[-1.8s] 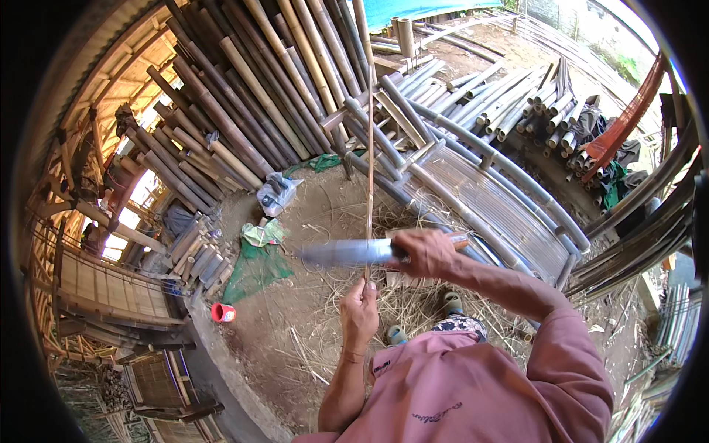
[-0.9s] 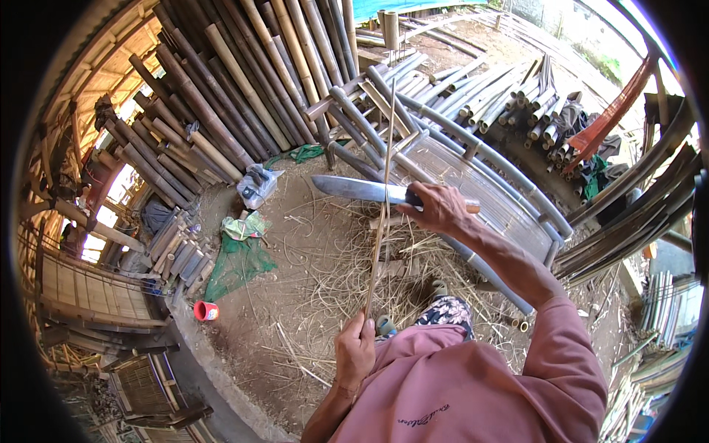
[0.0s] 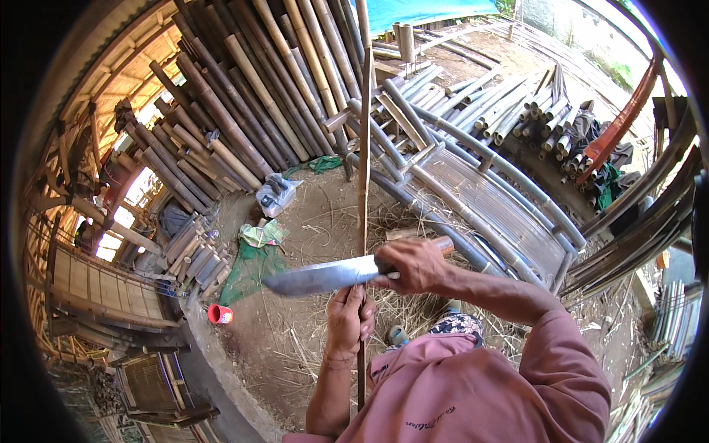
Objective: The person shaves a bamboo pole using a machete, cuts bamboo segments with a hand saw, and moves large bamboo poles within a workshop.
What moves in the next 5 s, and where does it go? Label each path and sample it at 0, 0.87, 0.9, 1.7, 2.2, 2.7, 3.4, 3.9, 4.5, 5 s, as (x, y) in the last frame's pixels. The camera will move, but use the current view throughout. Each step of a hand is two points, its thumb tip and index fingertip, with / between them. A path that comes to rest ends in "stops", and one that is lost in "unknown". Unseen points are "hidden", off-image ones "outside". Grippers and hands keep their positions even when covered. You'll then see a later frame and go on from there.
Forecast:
machete: (357, 270) (413, 171) (418, 167) (403, 238) (444, 182) (431, 214) (465, 164) (469, 162) (411, 217) (456, 155)
long thin bamboo strip: (362, 238) (392, 256) (393, 255) (406, 217) (426, 240) (425, 243) (426, 263) (418, 260) (393, 231) (426, 252)
left hand: (358, 287)/(368, 276) (371, 335)/(382, 319) (370, 338)/(380, 321) (379, 259)/(396, 258) (399, 281)/(413, 269) (397, 290)/(412, 280) (387, 332)/(401, 319) (353, 372)/(366, 364) (382, 273)/(392, 264) (396, 319)/(400, 300)
right hand: (373, 274)/(386, 258) (426, 185)/(440, 180) (431, 182)/(444, 178) (411, 251)/(427, 242) (448, 212)/(462, 210) (440, 229)/(456, 219) (471, 183)/(482, 194) (475, 176)/(489, 174) (424, 236)/(436, 229) (465, 176)/(475, 182)

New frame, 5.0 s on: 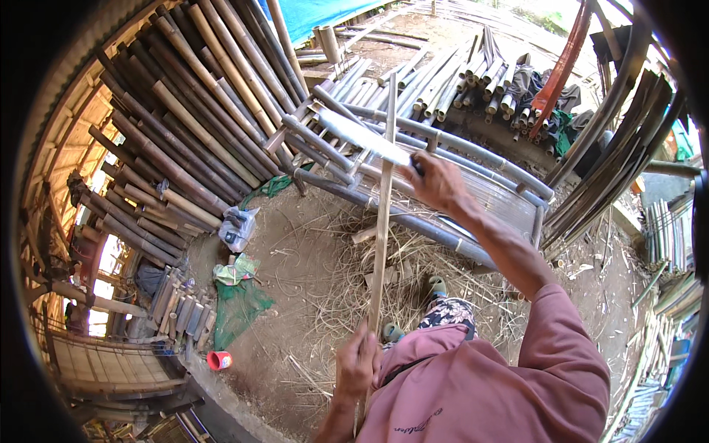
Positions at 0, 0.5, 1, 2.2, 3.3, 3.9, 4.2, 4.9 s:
machete: (385, 150) (385, 156) (475, 100) (420, 179) (385, 216) (379, 251) (423, 171) (419, 180)
long thin bamboo strip: (380, 257) (377, 256) (391, 266) (241, 207) (375, 237) (374, 235) (407, 255) (400, 244)
left hand: (369, 331)/(369, 310) (366, 364)/(363, 341) (350, 405)/(350, 394) (308, 323)/(296, 320) (375, 280)/(381, 280) (373, 283)/(372, 273) (389, 337)/(391, 330) (361, 376)/(361, 364)
right hand: (400, 169)/(413, 170) (400, 174)/(414, 174) (466, 104)/(469, 118) (412, 195)/(414, 210) (396, 233)/(409, 219) (388, 263)/(405, 247) (434, 190)/(447, 193) (432, 194)/(444, 186)

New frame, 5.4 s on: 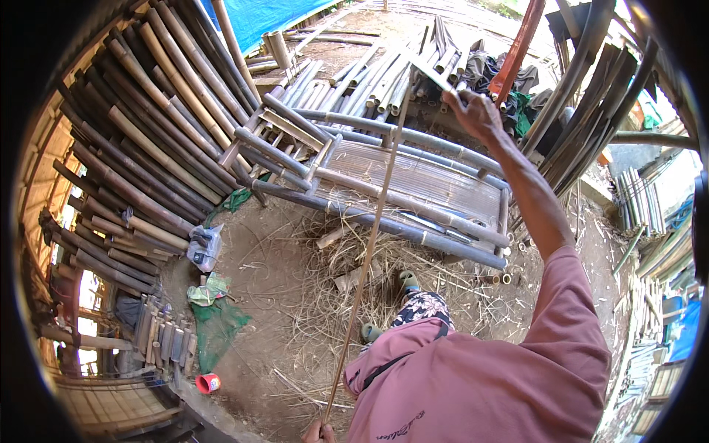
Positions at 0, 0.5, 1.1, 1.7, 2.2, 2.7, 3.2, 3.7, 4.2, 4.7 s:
machete: (440, 82) (323, 239) (319, 243) (359, 165) (358, 171) (401, 87) (360, 142) (330, 246) (358, 173) (386, 126)
long thin bamboo strip: (370, 246) (313, 261) (313, 267) (349, 255) (352, 242) (370, 237) (312, 276) (329, 275) (352, 270) (347, 270)
left hand: (326, 424)/(323, 419) (312, 291)/(325, 291) (318, 306)/(325, 293) (340, 393)/(347, 379) (341, 400)/(350, 387) (337, 419)/(328, 413) (330, 338)/(332, 326) (339, 304)/(346, 310) (355, 380)/(355, 368) (342, 394)/(350, 392)
right hand: (445, 95)/(458, 103) (340, 258)/(353, 241) (329, 260)/(347, 243) (371, 184)/(389, 180) (379, 190)/(391, 181) (412, 107)/(424, 110) (375, 166)/(389, 162) (338, 261)/(355, 244) (365, 191)/(381, 191) (397, 149)/(410, 149)

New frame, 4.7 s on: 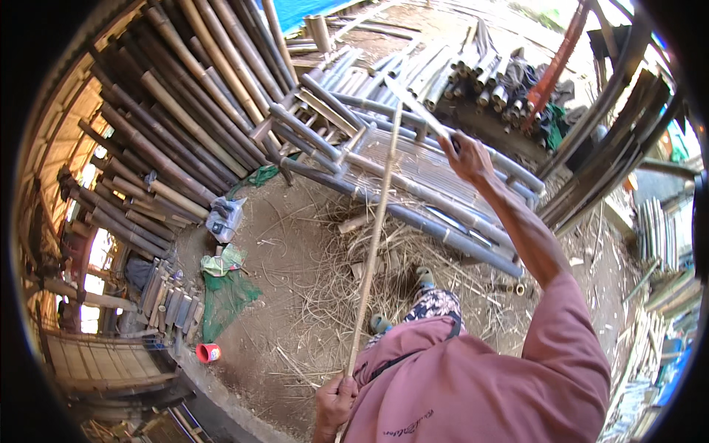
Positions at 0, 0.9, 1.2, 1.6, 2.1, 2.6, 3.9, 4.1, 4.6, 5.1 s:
machete: (429, 117) (377, 211) (414, 148) (443, 131) (374, 178) (349, 266) (366, 244) (380, 222) (444, 152) (391, 245)
long thin bamboo strip: (373, 253) (363, 254) (387, 249) (397, 249) (358, 256) (337, 244) (362, 270) (369, 271) (396, 280) (392, 219)
left hand: (348, 376)/(356, 376) (354, 333)/(364, 327) (355, 392)/(361, 375) (352, 388)/(338, 367) (353, 292)/(364, 282) (343, 286)/(350, 286) (361, 327)/(359, 312) (365, 328)/(363, 312) (346, 396)/(353, 395) (381, 259)/(386, 251)
right hand: (438, 140)/(448, 143) (386, 223)/(404, 216) (428, 167)/(434, 167) (425, 140)/(419, 155) (368, 197)/(375, 198) (360, 279)/(375, 257) (376, 261)/(393, 248) (387, 236)/(407, 226) (453, 165)/(465, 174) (402, 255)/(415, 241)

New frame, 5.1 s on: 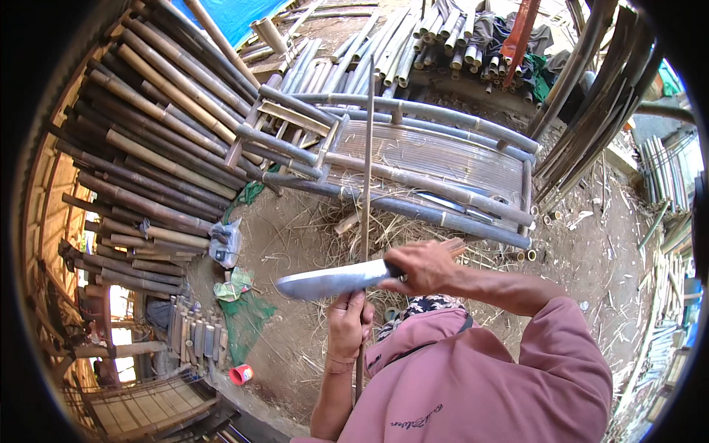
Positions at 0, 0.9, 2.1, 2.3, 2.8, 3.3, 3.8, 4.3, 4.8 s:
machete: (368, 274) (329, 265) (381, 202) (425, 185) (486, 198) (445, 193) (399, 224) (391, 225) (444, 282)
long thin bamboo strip: (364, 244) (329, 260) (338, 266) (360, 263) (375, 283) (350, 264) (353, 253) (332, 242) (371, 229)
left hand: (359, 292)/(365, 278) (317, 321)/(322, 304) (274, 361)/(284, 346) (269, 368)/(279, 358) (273, 362)/(280, 355) (311, 316)/(316, 320) (342, 286)/(346, 284) (331, 271)/(334, 247) (334, 211)/(332, 203)
right hand: (380, 284)/(394, 262) (338, 280)/(357, 261) (386, 222)/(410, 220) (445, 198)/(458, 205) (463, 201)/(454, 203) (402, 203)/(398, 206) (359, 247)/(361, 239) (356, 257)/(361, 252) (432, 293)/(428, 289)

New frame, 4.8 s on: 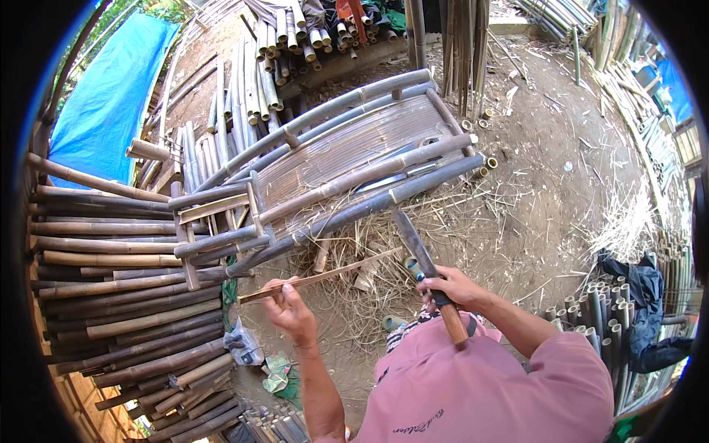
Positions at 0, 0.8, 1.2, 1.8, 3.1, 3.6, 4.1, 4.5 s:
machete: (427, 266) (367, 279) (365, 282) (364, 279) (315, 252) (333, 242) (370, 233) (323, 238)
long thin bamboo strip: (327, 275) (314, 252) (312, 256) (310, 252) (328, 231) (312, 227) (306, 230) (307, 248)
left hand: (285, 285)/(279, 279) (285, 260)/(281, 255) (278, 264)/(275, 257) (283, 262)/(276, 260) (287, 260)/(300, 253) (264, 244)/(280, 239) (283, 237)/(283, 233) (256, 272)/(241, 242)
right hand: (423, 284)/(418, 281) (409, 294)/(399, 276) (405, 296)/(397, 281) (400, 291)/(393, 277) (346, 270)/(352, 265) (361, 263)/(362, 259) (387, 248)/(384, 241) (338, 267)/(337, 260)

